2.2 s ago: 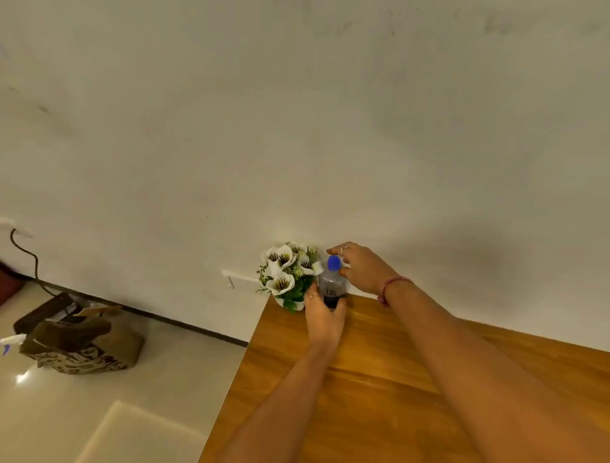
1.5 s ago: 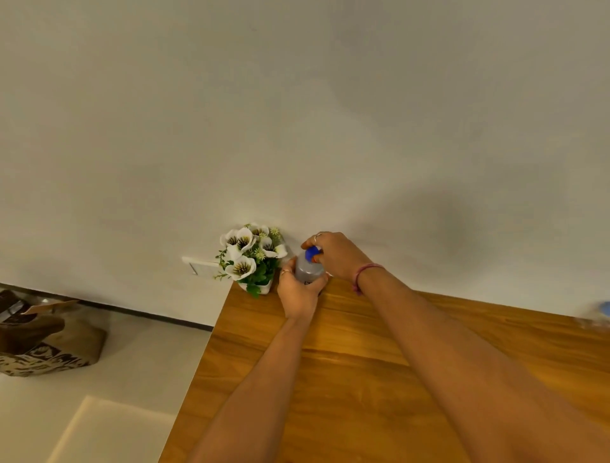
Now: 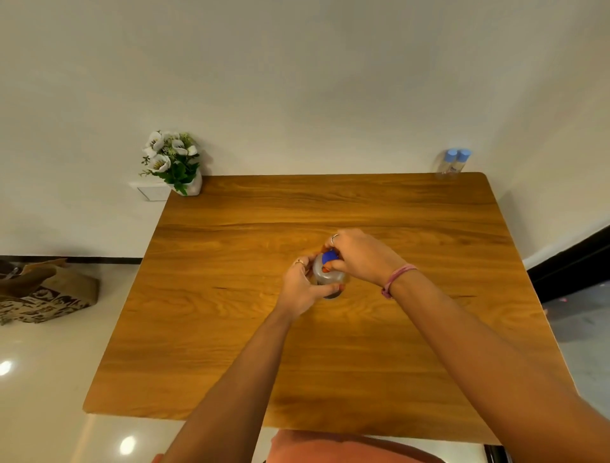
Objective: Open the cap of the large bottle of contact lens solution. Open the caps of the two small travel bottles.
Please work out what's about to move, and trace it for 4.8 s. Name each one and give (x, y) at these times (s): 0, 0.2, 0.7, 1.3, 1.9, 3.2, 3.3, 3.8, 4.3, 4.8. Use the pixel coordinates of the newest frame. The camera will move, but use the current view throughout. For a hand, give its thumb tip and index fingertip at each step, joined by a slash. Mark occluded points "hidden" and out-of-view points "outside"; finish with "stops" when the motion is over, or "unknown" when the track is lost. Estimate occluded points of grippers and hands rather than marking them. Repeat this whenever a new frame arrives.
dark blue bottle cap: (330, 258) (329, 259) (329, 259) (328, 258) (329, 259) (355, 290) stops
small clear travel bottle: (445, 167) (445, 167) (445, 167) (445, 167) (445, 167) (445, 167) (445, 167) (445, 167) (440, 168) (345, 173)
light blue travel bottle cap: (451, 155) (451, 155) (451, 155) (451, 155) (451, 155) (451, 155) (451, 155) (451, 155) (444, 158) (352, 155)
left hand: (341, 288)/(324, 260) (340, 288)/(322, 259) (338, 289)/(320, 260) (339, 289)/(323, 258) (340, 289)/(322, 258) (306, 216)/(306, 203) (315, 201)/(314, 187) (361, 160)/(366, 148) (359, 168)/(364, 156) (355, 180)/(338, 159)
right hand: (323, 263)/(322, 249) (330, 271)/(319, 238) (324, 275)/(321, 245) (321, 261)/(327, 252) (318, 274)/(329, 251) (378, 289)/(374, 260) (401, 259)/(397, 239) (452, 156)/(461, 146) (438, 155)/(449, 151) (354, 148)/(351, 144)

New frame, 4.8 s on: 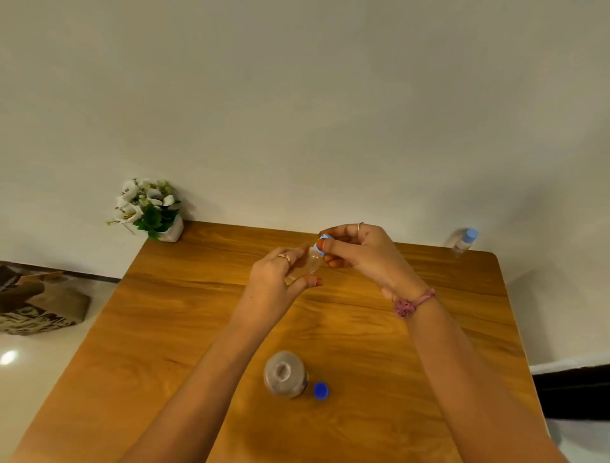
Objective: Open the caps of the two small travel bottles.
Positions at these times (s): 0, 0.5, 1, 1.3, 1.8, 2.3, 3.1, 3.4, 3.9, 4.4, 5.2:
small clear travel bottle: (314, 262) (254, 310) (202, 340) (184, 357) (178, 375) (208, 408) (245, 430) stops
light blue travel bottle cap: (323, 243) (265, 287) (193, 327) (178, 344) (172, 363) (233, 421) (275, 435) stops
small clear travel bottle: (461, 246) (461, 246) (461, 246) (461, 246) (461, 246) (461, 246) (461, 246) (461, 246) (461, 246) (398, 255) (254, 274)
light blue travel bottle cap: (470, 235) (470, 235) (470, 235) (470, 235) (470, 235) (470, 235) (470, 235) (470, 235) (470, 235) (464, 239) (260, 268)
left hand: (320, 277)/(305, 246) (265, 330)/(250, 296) (209, 363)/(199, 329) (193, 379)/(185, 344) (182, 401)/(179, 362) (220, 425)/(218, 393) (245, 453)/(251, 401) (222, 408)/(236, 376) (306, 288)/(308, 278) (318, 271)/(321, 264) (251, 295)/(242, 268)
right hand: (320, 243)/(319, 235) (259, 312)/(233, 247) (174, 341)/(182, 300) (157, 361)/(167, 303) (169, 377)/(164, 349) (222, 425)/(240, 395) (272, 451)/(285, 415) (316, 439)/(312, 415) (446, 285)/(452, 272) (461, 246)/(468, 232) (250, 259)/(259, 260)

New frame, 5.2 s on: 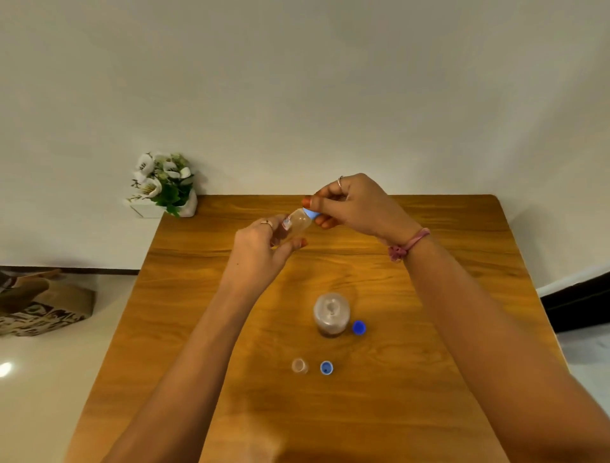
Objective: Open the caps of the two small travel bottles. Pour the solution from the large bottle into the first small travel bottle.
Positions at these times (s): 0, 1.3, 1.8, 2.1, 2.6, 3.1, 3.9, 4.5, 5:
large clear solution bottle: (332, 314) (332, 314) (332, 314) (332, 314) (332, 314) (332, 314) (332, 315) (303, 236) (285, 104)
small clear travel bottle: (299, 367) (299, 367) (299, 367) (299, 367) (299, 367) (299, 367) (302, 366) (244, 266) (168, 167)
small clear travel bottle: (295, 225) (257, 293) (330, 331) (357, 360) (358, 372) (361, 372) (361, 372) (361, 372) hidden
light blue travel bottle cap: (312, 212) (256, 282) (395, 313) (396, 357) (385, 377) (383, 378) (383, 378) (383, 378) hidden
left hand: (305, 237)/(290, 217) (265, 317)/(261, 288) (349, 350)/(332, 325) (374, 374)/(364, 354) (367, 378)/(355, 354) (356, 382)/(347, 345) (308, 373)/(295, 351) (257, 289)/(236, 259) (200, 202)/(167, 162)
right hand: (306, 202)/(308, 205) (246, 293)/(250, 270) (379, 321)/(389, 295) (387, 363)/(397, 340) (384, 383)/(385, 359) (392, 392)/(391, 351) (310, 334)/(338, 294) (268, 260)/(303, 200) (246, 151)/(264, 33)

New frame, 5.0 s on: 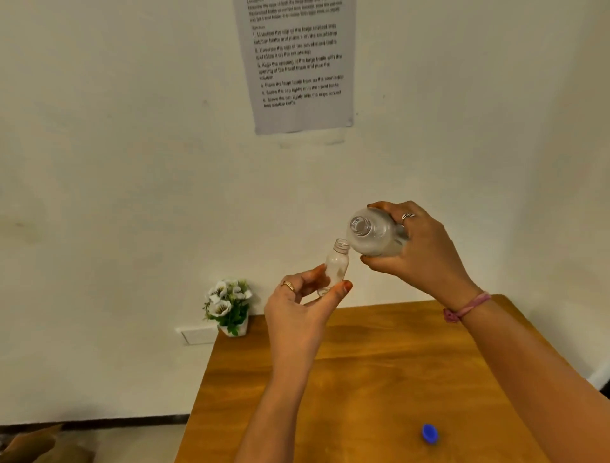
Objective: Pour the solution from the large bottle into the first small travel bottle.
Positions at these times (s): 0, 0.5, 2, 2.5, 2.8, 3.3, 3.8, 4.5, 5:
large clear solution bottle: (376, 234) (365, 190) (364, 159) stops
small clear travel bottle: (335, 265) (329, 225) (327, 206) stops
left hand: (349, 283)/(326, 265) (344, 241)/(322, 228) (340, 224)/(314, 209) stops
right hand: (360, 258)/(369, 206) (353, 213)/(357, 159) (363, 176)/(361, 122) (364, 177)/(360, 122) (364, 178)/(358, 122) (361, 179)/(355, 126) (362, 180)/(355, 125) stops

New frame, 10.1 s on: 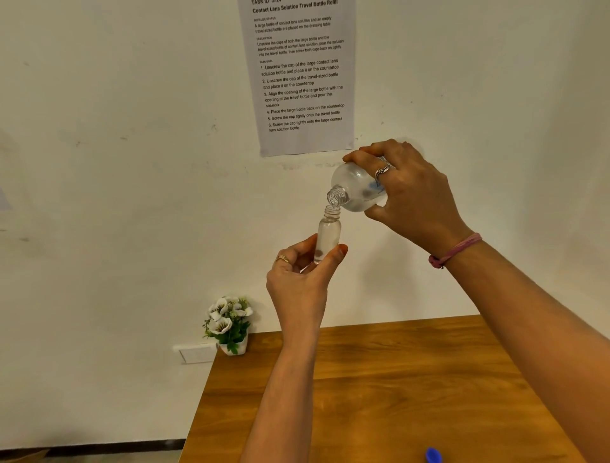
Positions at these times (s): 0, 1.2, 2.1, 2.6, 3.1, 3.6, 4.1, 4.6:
large clear solution bottle: (360, 185) (358, 186) (359, 186) (365, 197) (392, 264) (413, 318) (418, 343) (425, 356)
small clear travel bottle: (328, 235) (327, 236) (327, 235) (330, 241) (350, 316) (367, 426) outside outside
left hand: (344, 245)/(318, 233) (343, 245)/(317, 235) (342, 246)/(318, 234) (346, 251)/(322, 241) (365, 328)/(343, 312) (379, 443)/(366, 423) outside outside
right hand: (362, 202)/(357, 155) (362, 204)/(354, 156) (362, 204)/(355, 157) (360, 221)/(359, 170) (379, 280)/(388, 235) (401, 334)/(408, 289) (406, 361)/(410, 318) (416, 373)/(420, 331)

